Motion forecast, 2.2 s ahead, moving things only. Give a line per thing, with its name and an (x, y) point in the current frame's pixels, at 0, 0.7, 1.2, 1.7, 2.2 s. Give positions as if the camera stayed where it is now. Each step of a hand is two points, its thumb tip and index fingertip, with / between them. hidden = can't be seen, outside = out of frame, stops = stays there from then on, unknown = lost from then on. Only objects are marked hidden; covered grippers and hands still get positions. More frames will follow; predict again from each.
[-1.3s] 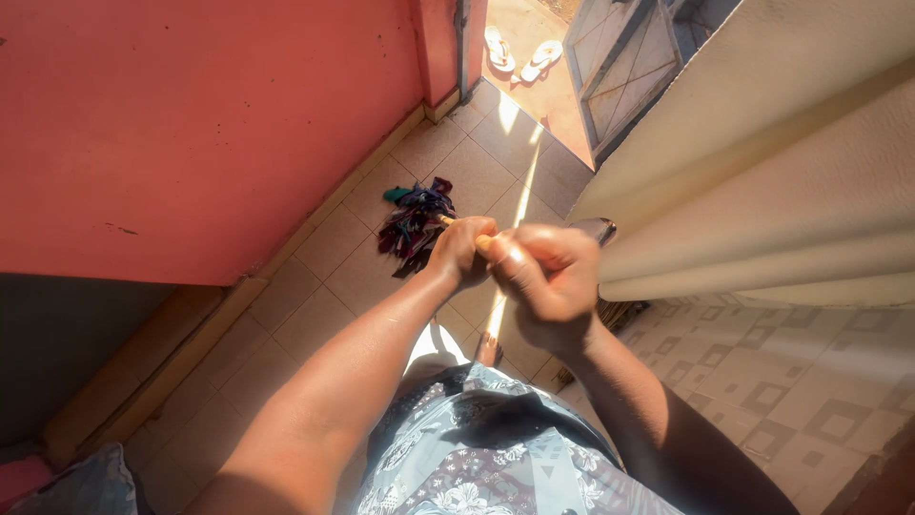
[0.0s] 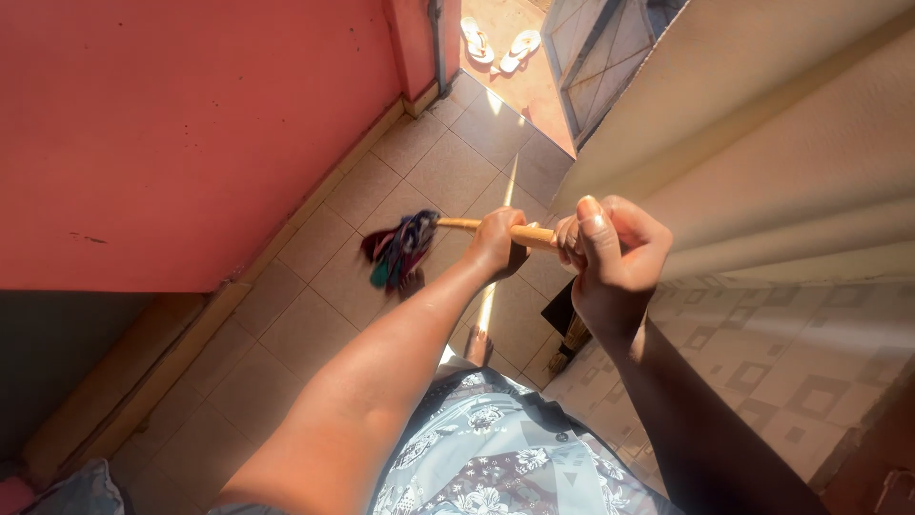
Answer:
rag mop with wooden handle: (420, 233) (467, 181) (378, 258) (411, 223) hidden
left hand: (531, 227)/(517, 233) (521, 230)/(501, 236) (444, 278)/(435, 276) (472, 240)/(481, 248) (453, 207)/(490, 214)
right hand: (584, 207)/(585, 251) (536, 266)/(532, 286) (467, 236)/(478, 270) (423, 249)/(456, 275) (428, 196)/(478, 230)

